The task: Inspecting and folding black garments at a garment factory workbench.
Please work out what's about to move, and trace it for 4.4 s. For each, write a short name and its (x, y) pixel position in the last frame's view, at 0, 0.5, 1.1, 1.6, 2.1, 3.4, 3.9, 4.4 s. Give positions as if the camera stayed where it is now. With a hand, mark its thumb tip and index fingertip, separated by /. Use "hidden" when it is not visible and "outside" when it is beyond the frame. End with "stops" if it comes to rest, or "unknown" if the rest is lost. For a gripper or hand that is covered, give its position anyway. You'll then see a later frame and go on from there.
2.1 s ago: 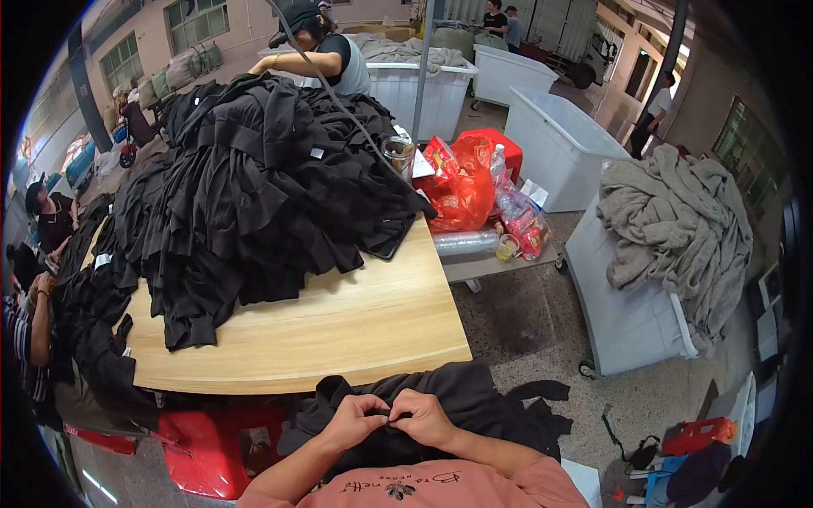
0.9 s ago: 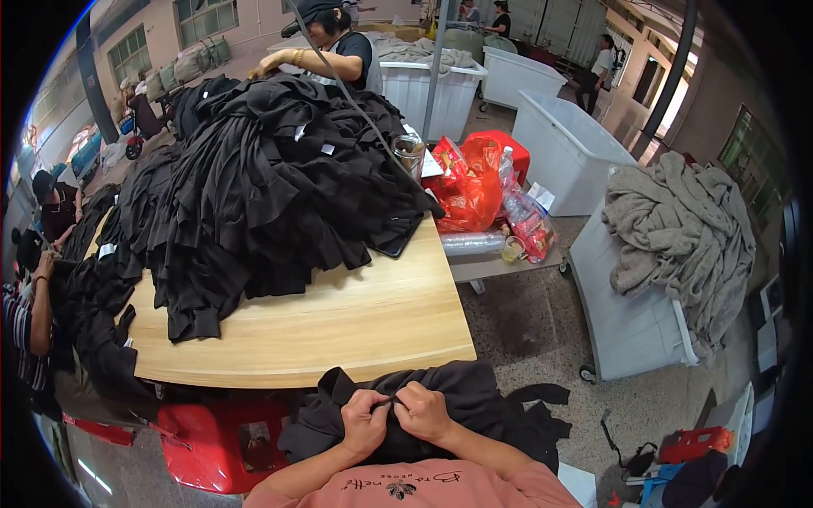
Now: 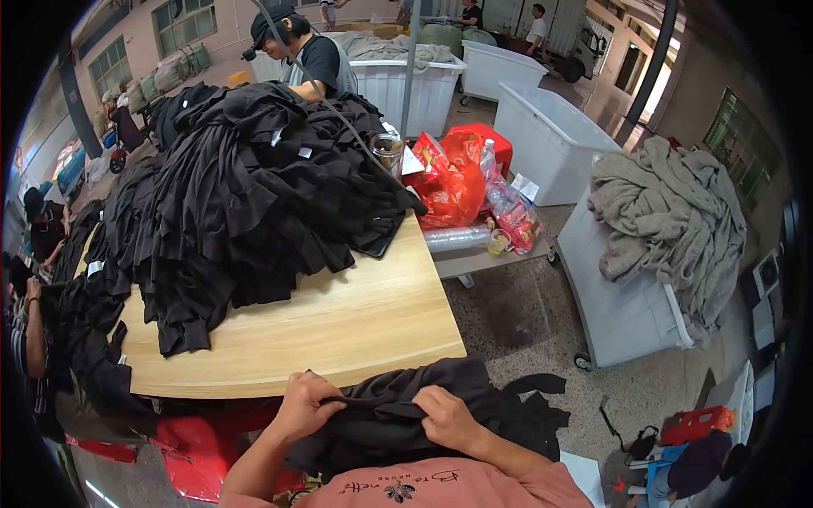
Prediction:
black garment: (379, 417) (373, 415) (365, 418) (369, 442) (381, 429) (384, 423) (378, 437) (377, 430)
left hand: (338, 404)/(336, 398) (307, 393)/(311, 394) (309, 401)/(311, 401) (386, 419)/(388, 413) (404, 401)/(401, 397) (396, 402)/(394, 396) (387, 411)/(389, 409) (374, 417)/(375, 415)
right hand: (430, 413)/(418, 401) (436, 404)/(425, 397) (413, 407)/(409, 399) (390, 418)/(382, 419) (390, 412)/(383, 414) (390, 406)/(386, 404) (394, 411)/(387, 413) (379, 416)/(377, 414)

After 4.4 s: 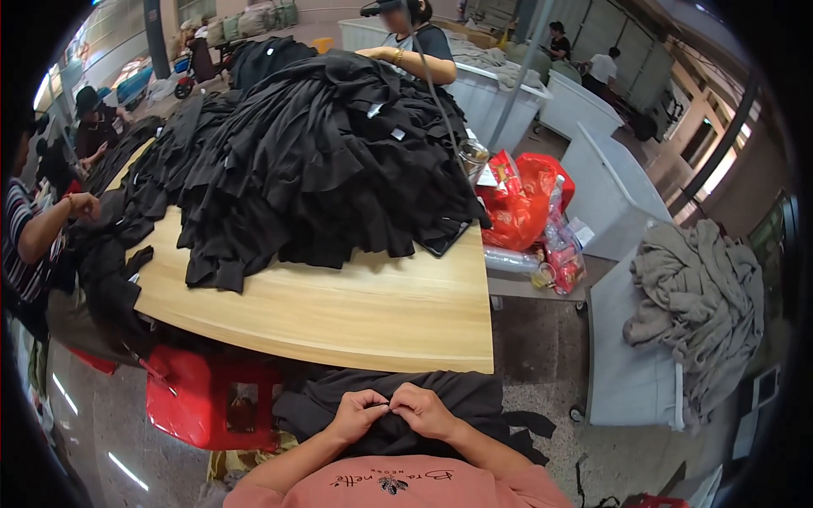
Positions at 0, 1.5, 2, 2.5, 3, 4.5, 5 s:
black garment: (387, 422) (386, 417) (388, 424) (399, 423) (455, 411) hidden hidden
black garment: hidden hidden hidden hidden hidden (394, 415) (389, 437)
left hand: (388, 408)/(389, 407) (385, 410)/(386, 404) (380, 406)/(381, 402) (392, 394)/(396, 387) (418, 420)/(437, 409) (309, 398)/(307, 389) (322, 440)/(322, 426)
right hand: (395, 408)/(394, 406) (393, 410)/(391, 407) (392, 411)/(393, 402) (403, 399)/(406, 397) (400, 464)/(397, 453) (471, 431)/(471, 417) (510, 473)/(511, 475)

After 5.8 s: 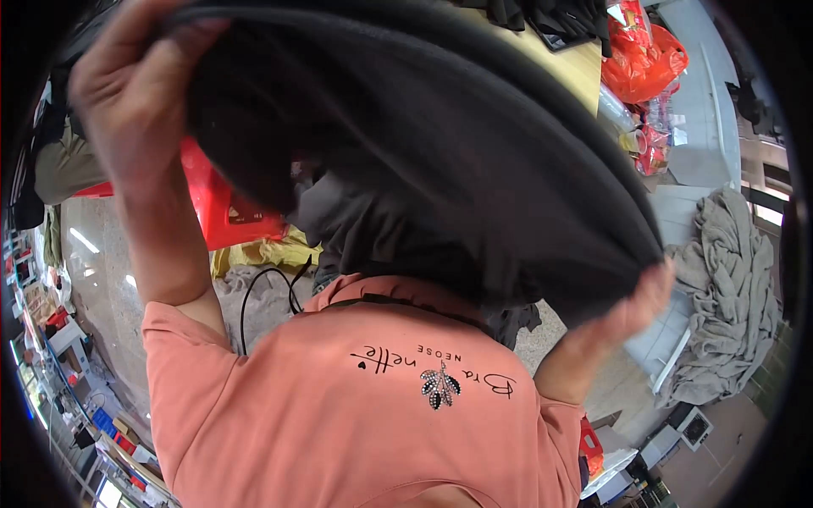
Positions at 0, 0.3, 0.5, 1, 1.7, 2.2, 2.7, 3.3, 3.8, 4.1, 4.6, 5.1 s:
black garment: (438, 146) (430, 211) (423, 219) (421, 230) (407, 224) (423, 229) (421, 232) (419, 236) (417, 236) (412, 235) stops
left hand: (205, 38)/(213, 14) (290, 205)/(302, 196) (311, 229)/(317, 217) (371, 182)/(381, 160) (344, 246)/(343, 239) (415, 182)/(428, 178) (401, 200)/(432, 198) (409, 201)/(415, 195) (415, 208)/(419, 207) (412, 204)/(418, 203) (411, 206)/(414, 203) (410, 199)/(412, 196)
right hand: (650, 260)/(642, 253) (503, 339)/(507, 321) (512, 255)/(519, 233) (478, 247)/(477, 241) (424, 227)/(415, 206) (420, 215)/(416, 203) (426, 222)/(428, 219) (433, 234)/(434, 229) (430, 231)/(431, 230) (430, 224)/(429, 219) (427, 212)/(427, 207) (422, 211)/(423, 205)

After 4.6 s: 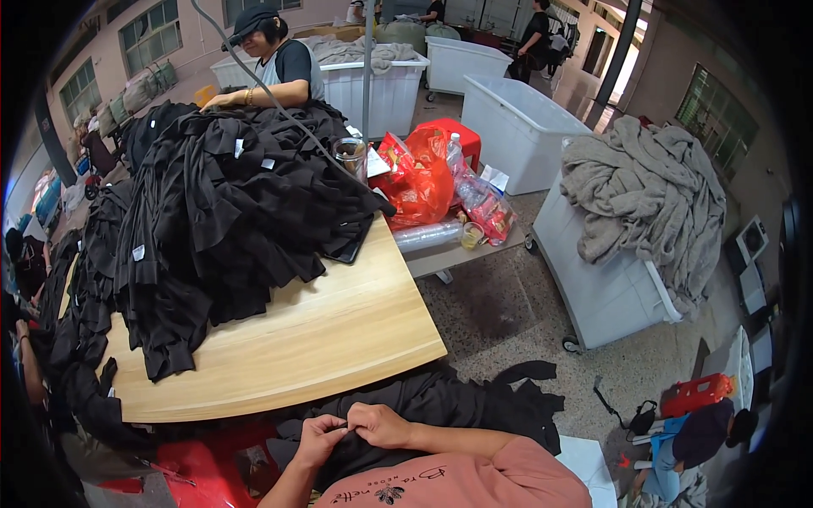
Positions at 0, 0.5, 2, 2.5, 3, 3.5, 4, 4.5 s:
black garment: (358, 447) (359, 446) (341, 444) (332, 450) stops
left hand: (347, 430)/(348, 427) (344, 426)/(345, 423) (309, 430)/(305, 424) (312, 436)/(312, 431) (322, 434)/(320, 431) (325, 437)/(326, 432) stops
right hand: (356, 428)/(353, 425) (357, 428)/(355, 424) (352, 426)/(337, 419) (339, 446)/(327, 441) (335, 438)/(331, 434) (340, 446)/(331, 441) (340, 447)/(331, 441) (333, 437)/(332, 434)

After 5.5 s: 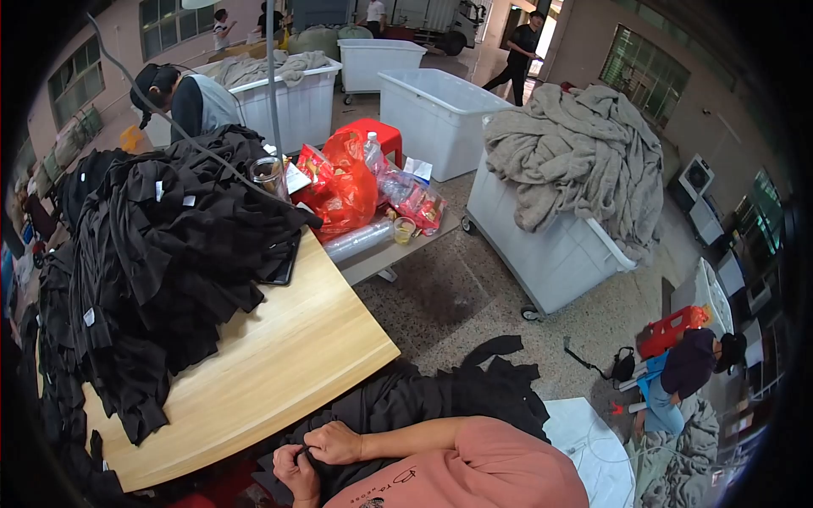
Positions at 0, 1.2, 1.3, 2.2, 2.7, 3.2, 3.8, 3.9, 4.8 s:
black garment: (333, 467) (310, 455) (306, 458) (314, 475) (339, 413) (351, 410) (315, 462) stops
left hand: (301, 453)/(300, 449) (272, 455)/(271, 450) (267, 457)/(268, 454) (274, 458)/(276, 454) (270, 447)/(269, 442) (278, 442)/(281, 440) (306, 470)/(307, 470) (302, 469)/(304, 468) (308, 474)/(305, 467)
right hand: (313, 449)/(318, 445) (309, 439)/(311, 435) (307, 439)/(310, 436) (314, 455)/(303, 452) (288, 474)/(292, 471) (298, 480)/(298, 476) (309, 474)/(299, 473) (310, 474)/(304, 473) (314, 475)/(312, 473)

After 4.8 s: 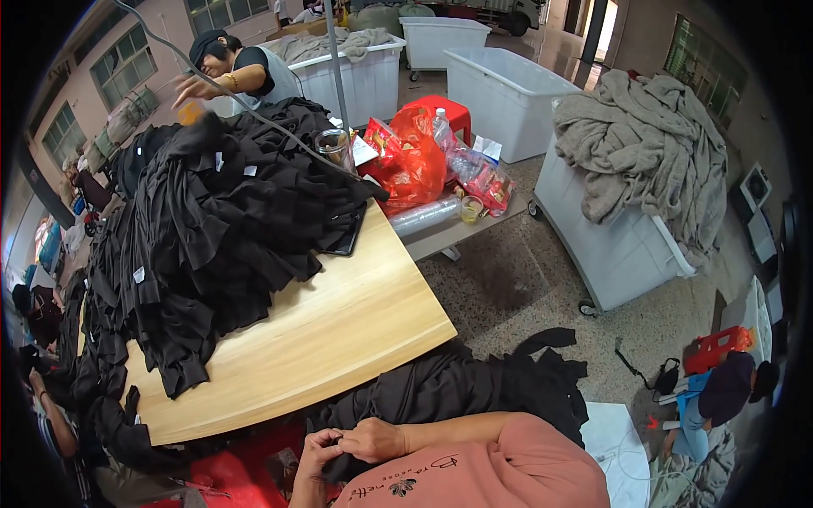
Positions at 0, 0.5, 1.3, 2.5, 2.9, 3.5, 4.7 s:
black garment: (356, 438) (356, 444) (363, 436) (615, 411) hidden hidden hidden
left hand: (344, 447)/(342, 440) (346, 441)/(341, 435) (336, 435)/(335, 433) (589, 407)/(589, 397) (456, 401)/(455, 389) (341, 436)/(338, 437) (369, 408)/(372, 384)
right hand: (349, 449)/(347, 446) (351, 437)/(346, 434) (345, 426)/(348, 423) (603, 401)/(606, 398) (518, 415)/(522, 410) (436, 372)/(434, 374) (416, 402)/(404, 384)

